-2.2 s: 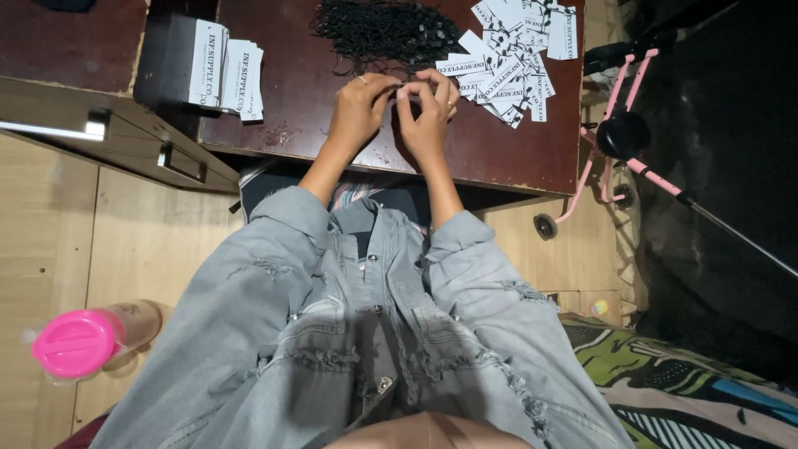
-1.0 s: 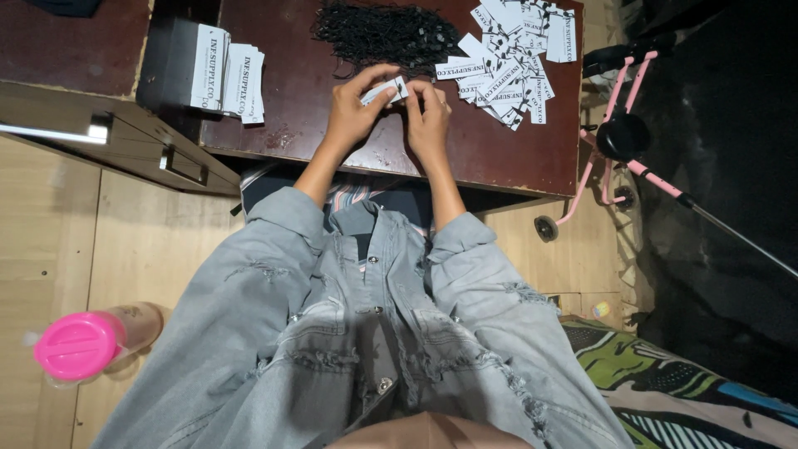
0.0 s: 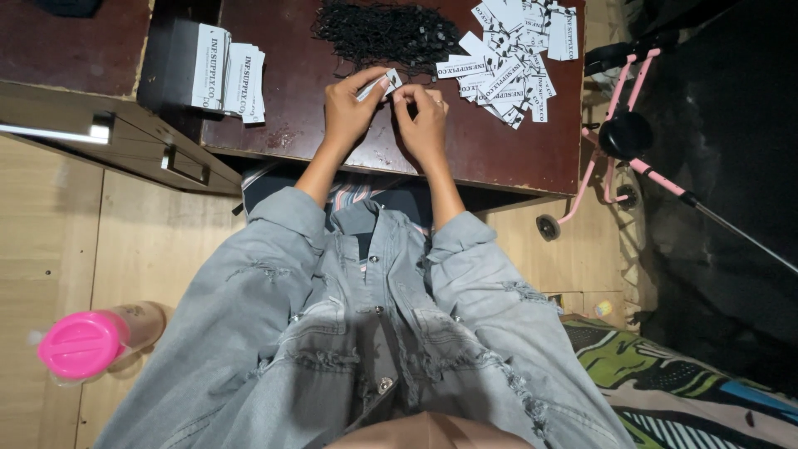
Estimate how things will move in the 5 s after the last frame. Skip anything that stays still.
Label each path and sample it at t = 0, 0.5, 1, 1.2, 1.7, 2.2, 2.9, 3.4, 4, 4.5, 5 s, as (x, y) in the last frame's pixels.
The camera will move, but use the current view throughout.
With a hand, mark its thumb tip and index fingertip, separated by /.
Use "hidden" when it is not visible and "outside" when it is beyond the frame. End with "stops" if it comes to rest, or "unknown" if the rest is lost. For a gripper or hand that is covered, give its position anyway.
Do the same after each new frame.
white printed hang tag: (380, 85) (378, 85) (380, 85) (381, 84) (390, 90) (400, 97) (388, 90) (379, 85) (388, 92) (396, 98) (394, 99)
left hand: (386, 80)/(389, 72) (386, 79)/(386, 73) (387, 80)/(389, 70) (387, 80)/(385, 70) (385, 94)/(398, 86) (397, 95)/(401, 88) (392, 87)/(396, 72) (381, 79)/(381, 74) (390, 90)/(393, 82) (394, 95)/(399, 84) (394, 100)/(399, 86)
right hand: (398, 99)/(395, 101) (402, 97)/(397, 98) (400, 99)/(397, 101) (401, 98)/(398, 101) (407, 93)/(406, 98) (413, 88)/(409, 88) (413, 88)/(407, 88) (394, 99)/(393, 97) (401, 93)/(399, 88) (411, 88)/(411, 86) (412, 89)/(411, 86)

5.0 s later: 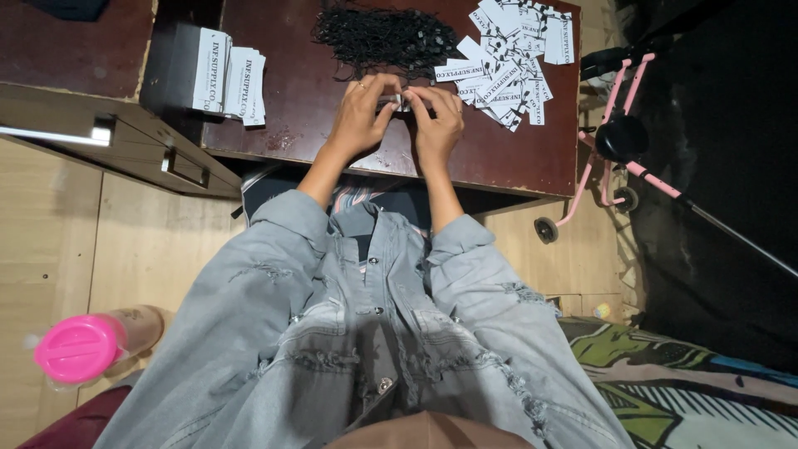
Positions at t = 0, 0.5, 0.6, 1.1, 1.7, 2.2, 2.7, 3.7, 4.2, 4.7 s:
white printed hang tag: (393, 102) (393, 99) (392, 100) (387, 94) (410, 90) (411, 111) (408, 113) (437, 68) (466, 89) (466, 89)
left hand: (393, 103)/(398, 90) (389, 94)/(404, 85) (398, 98)/(405, 85) (392, 87)/(390, 84) (391, 92)/(413, 73) (402, 91)/(407, 77) (398, 84)/(401, 81) (373, 68)/(378, 59) (368, 68)/(375, 60) (335, 78)/(339, 68)
right hand: (410, 93)/(409, 90) (409, 93)/(411, 92) (409, 93)/(410, 93) (398, 98)/(400, 100) (410, 94)/(410, 95) (413, 93)/(416, 96) (406, 96)/(409, 97) (436, 89)/(429, 88) (469, 94)/(494, 91) (404, 92)/(397, 82)

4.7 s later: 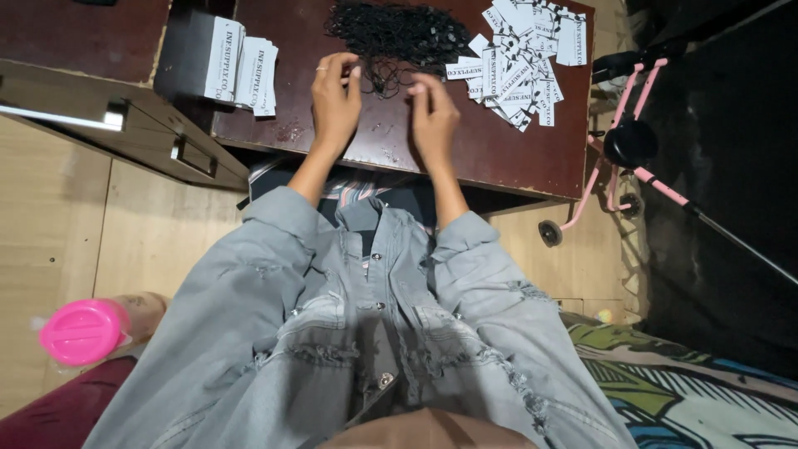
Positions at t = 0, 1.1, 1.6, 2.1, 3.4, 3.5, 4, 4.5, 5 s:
small stack of white tags: hidden (329, 31) (329, 28) (343, 57) (293, 83) stops
left hand: (353, 70)/(358, 60) (348, 76)/(353, 49) (339, 74)/(347, 43) (357, 76)/(362, 65) (390, 76)/(391, 59) (386, 75)/(391, 63) (385, 76)/(387, 65) (375, 63)/(374, 63) (365, 59)/(364, 58)
right hand: (422, 87)/(414, 77) (357, 53)/(361, 44) (356, 52)/(377, 41) (373, 78)/(379, 63) (402, 72)/(397, 65) (396, 77)/(396, 66) (399, 70)/(398, 75) (427, 69)/(423, 69) (445, 71)/(443, 65)

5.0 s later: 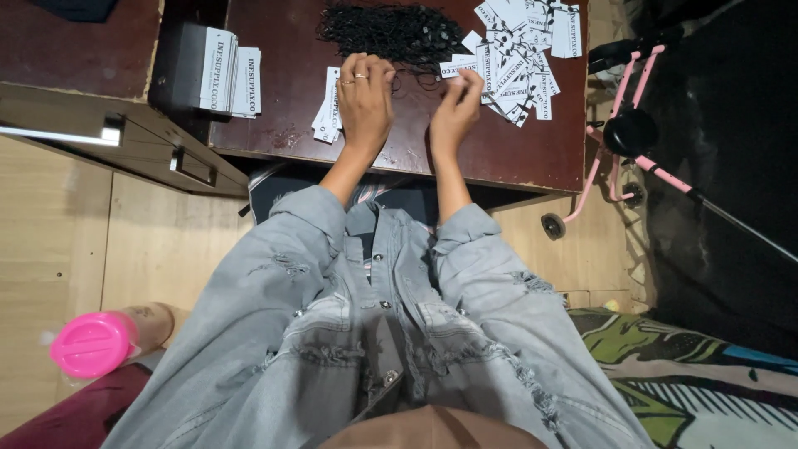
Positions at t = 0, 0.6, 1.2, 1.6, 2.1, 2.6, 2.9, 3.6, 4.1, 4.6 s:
white printed hang tag: hidden hidden hidden hidden (345, 73) (401, 68) (410, 83) stops
black tag string: (424, 74) (399, 79) (402, 79) (414, 83) (415, 81) (423, 79) (426, 77) (423, 77) (425, 76) (430, 80)
left hand: (386, 72)/(384, 71) (396, 77)/(395, 70) (396, 80)/(395, 66) (358, 72)/(346, 41) (343, 65)/(332, 63) (407, 61)/(403, 61) (412, 82)/(415, 72) (410, 87)/(420, 66) (413, 91)/(424, 65) (409, 86)/(418, 71)
right hand: (464, 79)/(460, 73) (404, 87)/(403, 73) (406, 85)/(405, 82) (418, 83)/(416, 84) (419, 82)/(417, 84) (432, 77)/(429, 81) (433, 79)/(428, 79) (424, 79)/(427, 82) (425, 79)/(422, 73) (440, 75)/(440, 77)

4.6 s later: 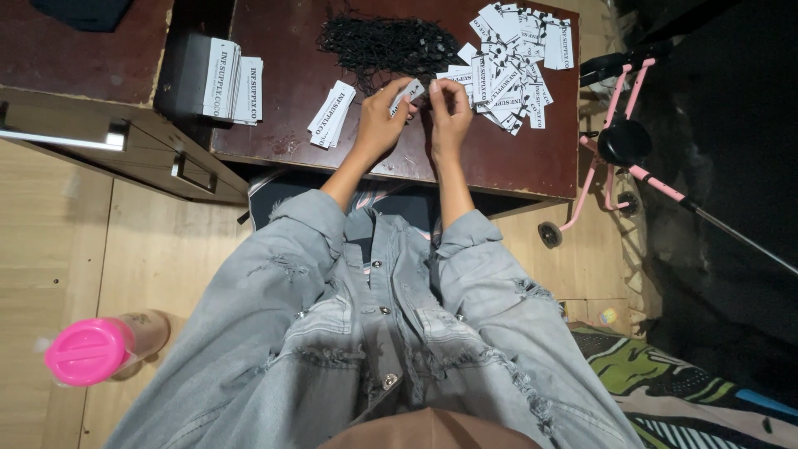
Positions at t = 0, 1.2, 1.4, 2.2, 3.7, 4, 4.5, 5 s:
white printed hang tag: (405, 96) (382, 82) (380, 81) (388, 86) hidden (415, 99) (399, 89) (390, 88)
black tag string: (426, 90) (406, 78) (407, 79) (405, 76) hidden hidden (412, 82) (403, 80)
left hand: (406, 95)/(414, 81) (384, 79)/(387, 67) (383, 78)/(383, 66) (397, 81)/(398, 76) (411, 102)/(419, 98) (412, 97)/(416, 92) (403, 89)/(404, 70) (395, 86)/(391, 78)
right hand: (436, 85)/(436, 87) (421, 87)/(420, 84) (428, 86)/(426, 85) (410, 98)/(412, 75) (433, 86)/(429, 94) (434, 85)/(429, 91) (423, 87)/(417, 93) (409, 93)/(406, 101)

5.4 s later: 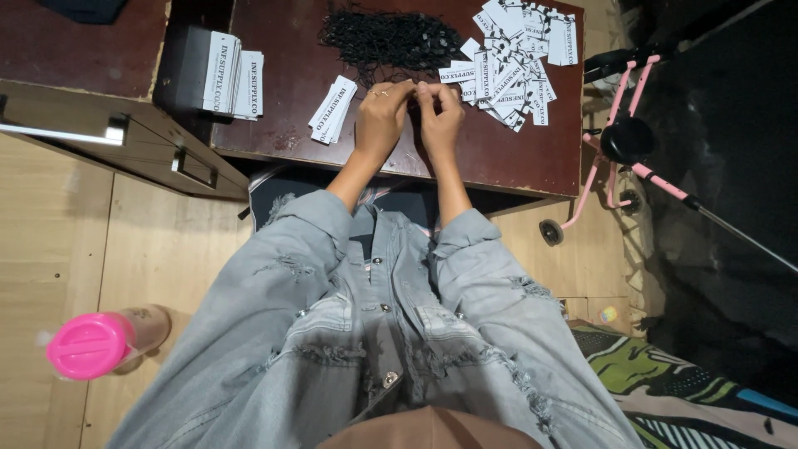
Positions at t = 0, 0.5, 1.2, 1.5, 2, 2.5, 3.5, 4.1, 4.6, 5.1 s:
white printed hang tag: (406, 90) (422, 97) (390, 83) (387, 85) (395, 89) (401, 92) (406, 93) (398, 88) (403, 91) (396, 89)
black tag string: hidden hidden (402, 76) (398, 78) hidden hidden hidden (410, 85) (413, 89) (407, 86)
left hand: (406, 94)/(414, 84) (417, 97)/(419, 89) (392, 78)/(394, 68) (388, 80)/(389, 72) (398, 88)/(402, 74) (407, 96)/(410, 78) (413, 95)/(416, 85) (406, 90)/(407, 74) (402, 87)/(415, 74) (401, 84)/(402, 83)
right hand: (422, 86)/(418, 98) (439, 81)/(433, 97) (411, 89)/(407, 94) (406, 96)/(402, 94) (407, 94)/(406, 86) (417, 92)/(413, 86) (425, 85)/(427, 90) (420, 87)/(421, 94) (419, 88)/(419, 91) (413, 91)/(417, 97)

